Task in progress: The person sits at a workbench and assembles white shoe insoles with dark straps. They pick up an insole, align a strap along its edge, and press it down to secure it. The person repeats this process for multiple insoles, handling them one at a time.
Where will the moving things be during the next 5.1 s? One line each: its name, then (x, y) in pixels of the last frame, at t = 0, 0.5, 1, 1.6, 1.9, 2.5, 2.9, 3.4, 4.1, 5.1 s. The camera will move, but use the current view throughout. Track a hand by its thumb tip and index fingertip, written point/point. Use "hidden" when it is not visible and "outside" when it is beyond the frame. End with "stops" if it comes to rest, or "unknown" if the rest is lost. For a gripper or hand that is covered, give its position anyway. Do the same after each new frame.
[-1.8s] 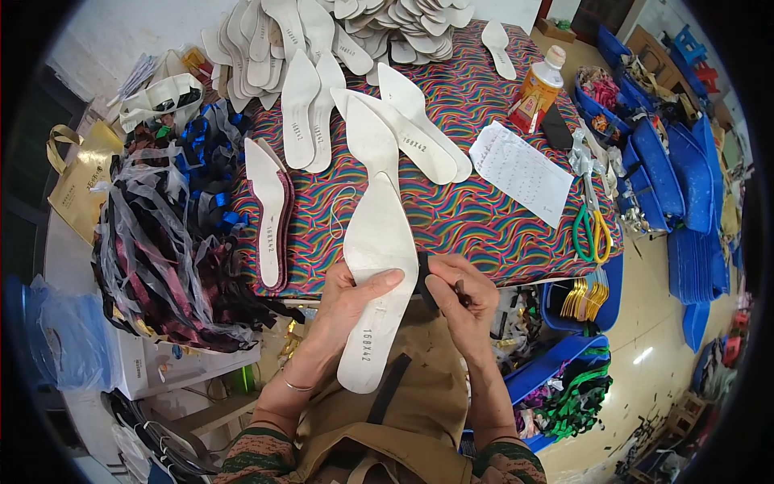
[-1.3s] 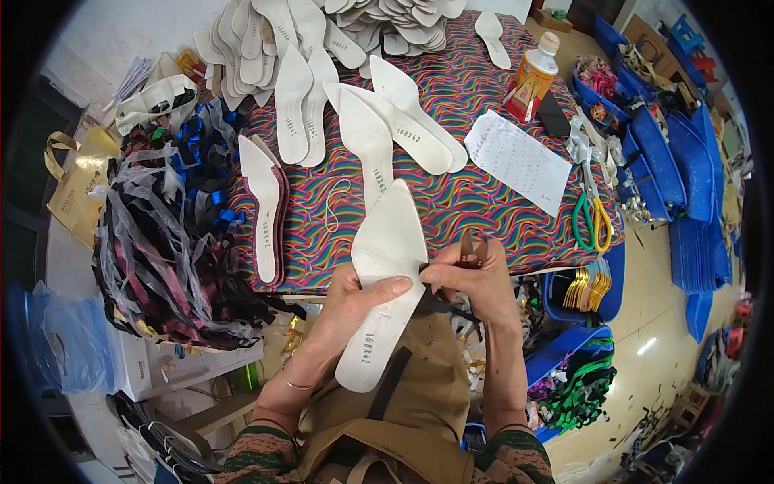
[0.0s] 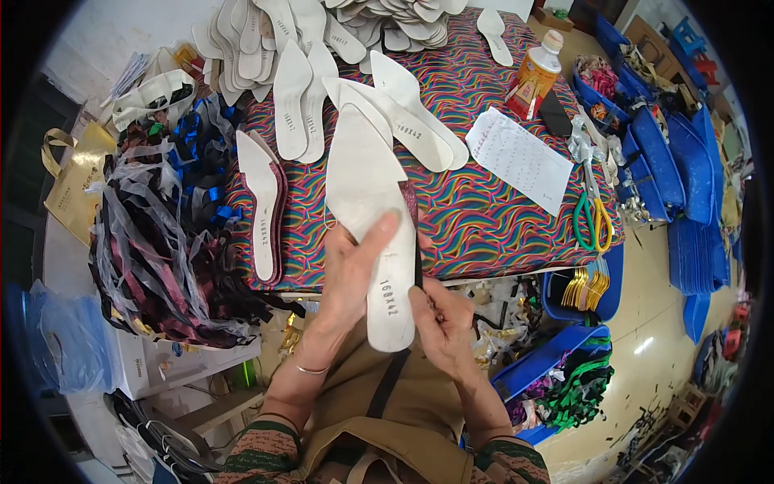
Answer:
white pointed insole: (377, 226) (358, 198) (401, 248) (343, 207) (329, 225) (346, 254) (377, 323) (374, 309) (385, 307) (382, 256)
dark strap with maroon glitter face: (417, 248) (397, 228) (430, 274) (389, 253) (404, 283) (423, 263) (409, 316) (425, 305) (403, 279) (416, 290)
small metal thread snips: (435, 311) hidden hidden (429, 327) (438, 344) (486, 296) (465, 321) (505, 273) (457, 307) (467, 319)
left hand: (398, 218)/(413, 217) (389, 230)/(407, 239) (433, 300)/(437, 296) (389, 232)/(393, 224) (345, 211)/(360, 222) (397, 315)/(408, 303) (380, 339)/(375, 321) (366, 332)/(359, 309) (399, 271)/(416, 250) (401, 268)/(414, 254)
right hand: (416, 305)/(418, 297) (422, 320)/(421, 309) (438, 247)/(435, 260) (425, 331)/(416, 307) (411, 329)/(413, 312) (447, 293)/(442, 295) (443, 327)/(432, 312) (469, 297)/(470, 288) (405, 314)/(409, 309) (429, 318)/(426, 305)

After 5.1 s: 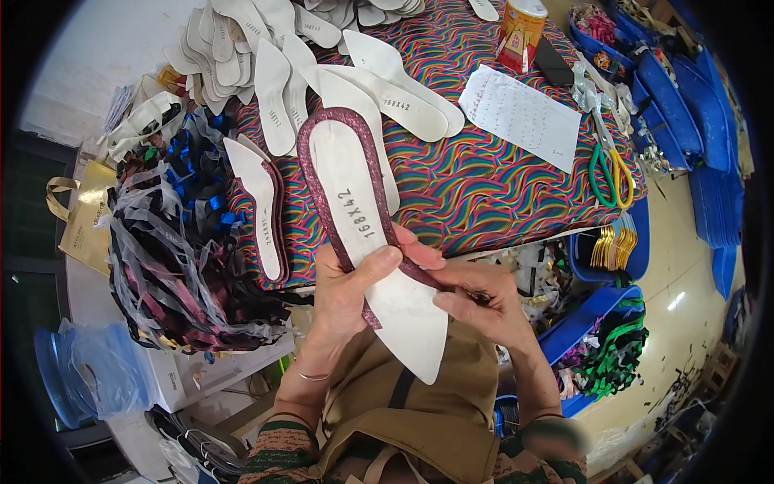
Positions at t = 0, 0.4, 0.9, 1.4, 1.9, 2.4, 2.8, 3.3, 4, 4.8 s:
white pointed insole: (373, 242) (362, 234) (283, 233) (317, 247) (326, 258) (329, 263) (328, 260) (319, 259) (362, 253) (409, 299)
dark strap with maroon glitter face: (417, 273) (434, 293) (515, 237) (466, 170) (458, 163) (460, 167) stops
small metal thread snips: (479, 299) (459, 349) (682, 227) (555, 234) (392, 241) (399, 245) (448, 260) (452, 268) (458, 278) (449, 206)
left hand: (394, 252)/(408, 235) (382, 240)/(398, 232) (268, 196)/(275, 199) (298, 205)/(307, 208) (308, 224)/(314, 221) (309, 229)/(318, 228) (323, 232)/(327, 225) (343, 249)/(343, 236) (394, 265)/(390, 226) (430, 303)/(437, 300)
right hand: (437, 302)/(432, 288) (457, 324)/(449, 301) (656, 229)/(653, 234) (500, 184)/(482, 190) (396, 255)/(396, 257) (404, 256)/(398, 256) (413, 261)/(409, 248) (429, 281)/(427, 276) (419, 282)/(448, 297) (412, 216)/(426, 226)

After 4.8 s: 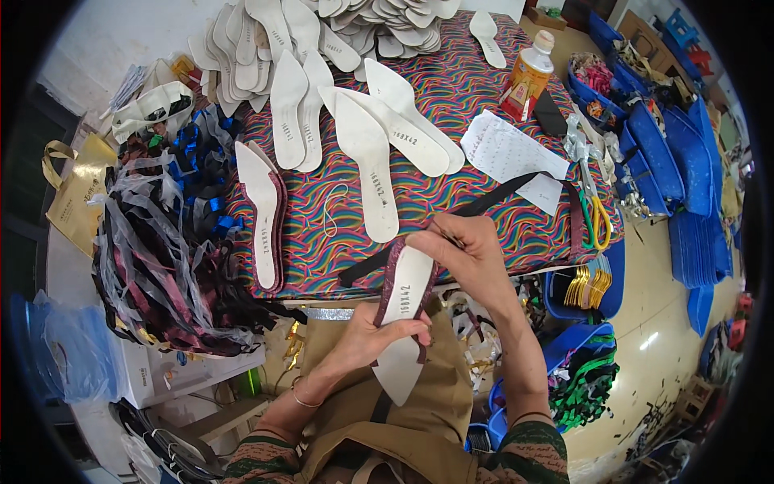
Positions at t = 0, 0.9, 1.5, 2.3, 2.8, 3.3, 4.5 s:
white pointed insole: (404, 317) (387, 280) (414, 301) (389, 306) (379, 307) (375, 329) (256, 210)
white pointed insole: (371, 162) (371, 162) (371, 162) (371, 162) (371, 162) (371, 162) (363, 148)
small metal thread snips: (450, 236) (441, 294) (462, 215) (455, 240) (424, 278) (468, 241) (424, 184)
left hand: (422, 323)/(428, 321) (393, 265)/(406, 280) (393, 273)/(439, 303) (382, 275)/(423, 301) (368, 273)/(408, 298) (377, 297)/(398, 283) (327, 208)/(340, 183)
right hand: (417, 242)/(427, 253) (408, 305)/(420, 310) (439, 228)/(425, 228) (425, 242)/(423, 262) (404, 279)/(401, 281) (450, 244)/(441, 254) (390, 202)/(387, 198)

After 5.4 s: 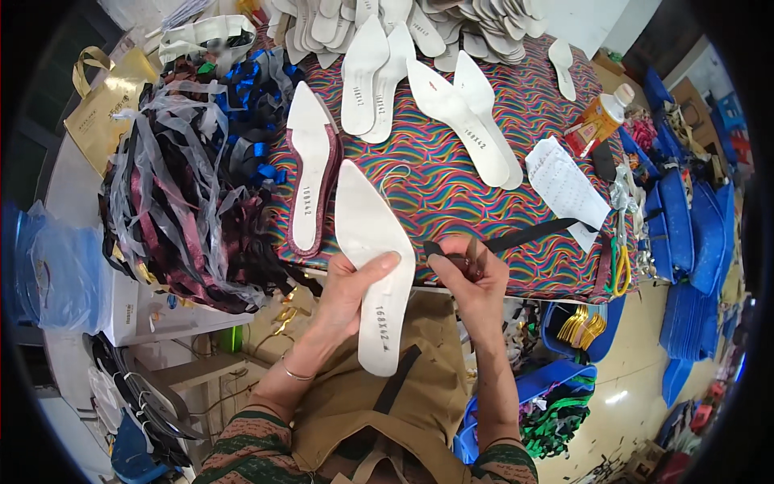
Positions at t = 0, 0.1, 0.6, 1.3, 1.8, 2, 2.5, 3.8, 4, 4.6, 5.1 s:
white pointed insole: (381, 266) (392, 267) (390, 270) (398, 272) (404, 270) (411, 272) (415, 248) (435, 240) (441, 246) (450, 253) (390, 194)
dark strap with maroon glitter face: (522, 236) (529, 237) (540, 239) (547, 244) (551, 243) (555, 244) (527, 273) (483, 256) (478, 289) (482, 295) (440, 267)
small metal thread snips: (474, 260) (480, 267) (487, 270) (483, 275) (498, 261) (499, 253) (453, 323) (502, 265) (503, 269) (507, 283) (452, 326)
left hand: (389, 257)/(395, 246) (405, 259)/(411, 250) (407, 264)/(424, 261) (413, 265)/(419, 255) (420, 267)/(424, 258) (431, 262)/(433, 254) (423, 212)/(443, 216) (466, 297)/(467, 293) (466, 304)/(466, 297) (468, 311)/(470, 306) (439, 228)/(438, 227)
right hand: (435, 260)/(438, 252) (444, 263)/(449, 258) (453, 266)/(457, 263) (452, 270)/(450, 248) (459, 271)/(449, 260) (456, 256)/(451, 257) (434, 307)/(432, 297) (467, 267)/(466, 267) (476, 256)/(478, 261) (474, 277)/(475, 275) (437, 318)/(434, 288)

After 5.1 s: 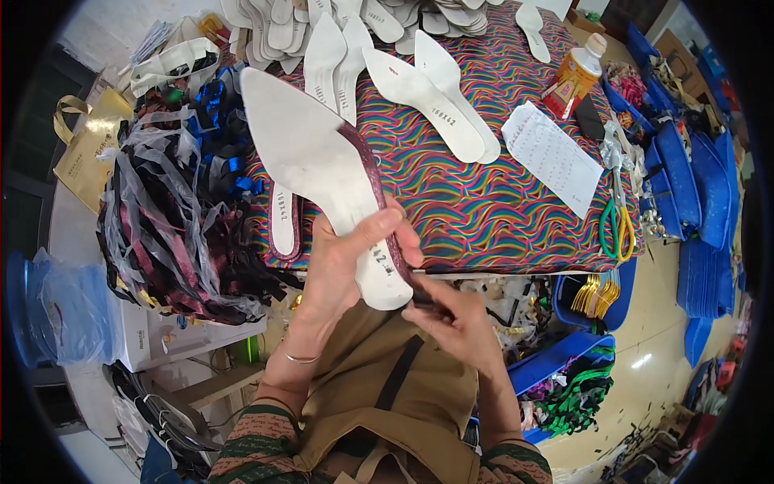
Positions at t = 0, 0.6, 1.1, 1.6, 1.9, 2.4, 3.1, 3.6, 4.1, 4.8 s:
white pointed insole: (341, 188) (309, 224) (383, 285) (365, 306) (364, 298) (399, 319) (397, 303) (383, 270) (373, 258) (372, 240)
dark strap with maroon glitter face: (398, 254) (402, 260) (428, 274) (419, 330) (431, 302) (421, 295) (412, 309) (422, 287) (434, 309) (482, 213)
small metal thread snips: (438, 313) (452, 313) (472, 304) (496, 291) (515, 287) (482, 310) (453, 323) (480, 299) (471, 336) hidden
left hand: (396, 214)/(399, 213) (360, 218)/(369, 215) (397, 360)/(404, 303) (353, 319)/(365, 303) (350, 314)/(371, 285) (421, 294)/(437, 270) (393, 242)/(417, 237) (421, 283)/(437, 267) (396, 256)/(408, 250) (364, 199)/(375, 200)
right hand: (421, 307)/(414, 276) (423, 293)/(419, 282) (456, 292)/(456, 281) (448, 319)/(437, 294) (479, 303)/(480, 289) (432, 313)/(436, 308) (418, 322)/(421, 314) (443, 303)/(438, 277) (451, 331)/(447, 308) (534, 237)/(524, 222)

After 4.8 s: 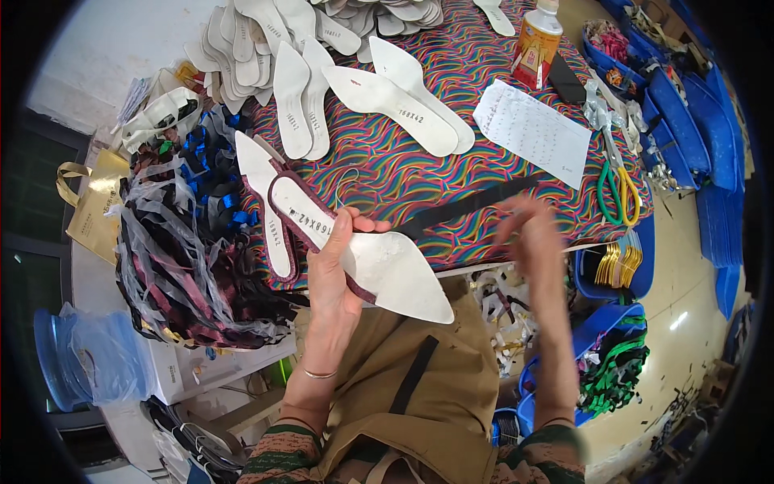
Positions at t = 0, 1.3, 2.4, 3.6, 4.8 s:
white pointed insole: (357, 252) (341, 262) (394, 272) (419, 306) (386, 260)
small metal thread snips: hidden (442, 321) (449, 296) (488, 240) (439, 288)
left hand: (341, 215)/(354, 213) (370, 251)/(379, 254) (414, 263)/(425, 263) (440, 316)/(439, 306) (369, 243)/(410, 242)
right hand: (519, 221)/(509, 206) (445, 305)/(436, 293) (423, 298)/(439, 301) (452, 239)/(441, 226) (408, 297)/(413, 279)

